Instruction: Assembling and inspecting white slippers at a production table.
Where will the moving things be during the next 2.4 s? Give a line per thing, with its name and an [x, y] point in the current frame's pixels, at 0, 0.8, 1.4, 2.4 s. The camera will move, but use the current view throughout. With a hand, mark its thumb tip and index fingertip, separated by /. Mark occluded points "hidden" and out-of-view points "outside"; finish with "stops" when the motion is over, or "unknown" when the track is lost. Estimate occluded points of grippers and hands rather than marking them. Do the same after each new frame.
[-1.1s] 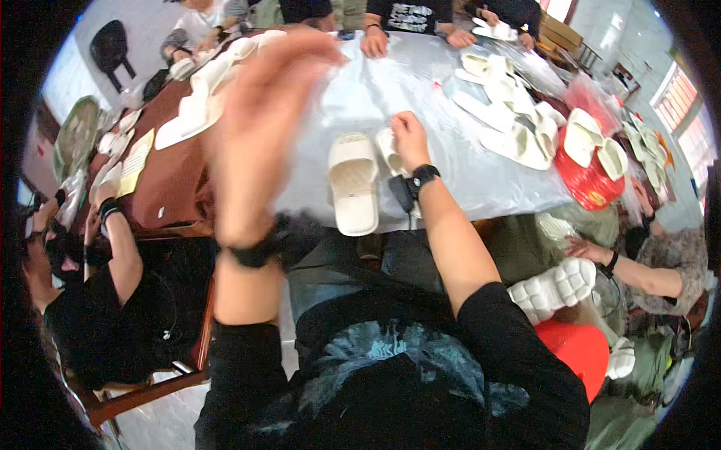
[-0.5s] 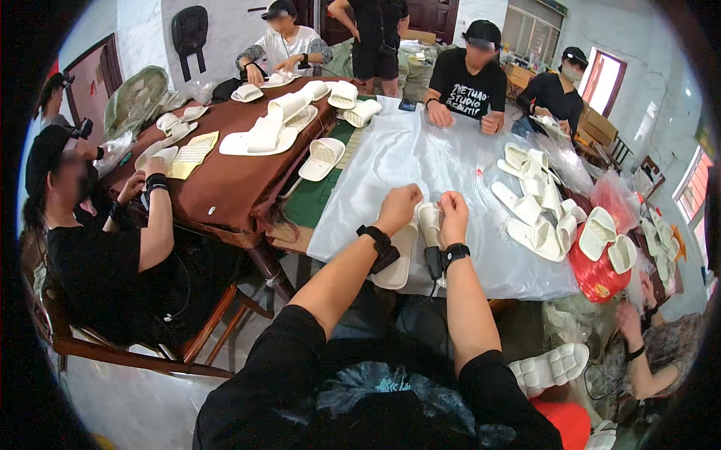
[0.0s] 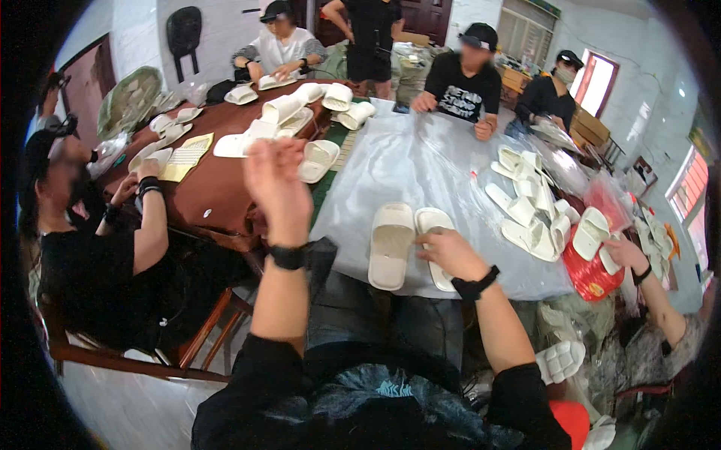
pair of white slippers: [411, 247] [576, 201] [606, 243] [606, 243]
left hand: [265, 143]/[273, 142] [247, 238]/[257, 236] [315, 231]/[322, 231] [256, 130]/[241, 108]
right hand: [423, 250]/[421, 240] [572, 207]/[580, 204] [564, 226]/[567, 217] [469, 299]/[461, 305]

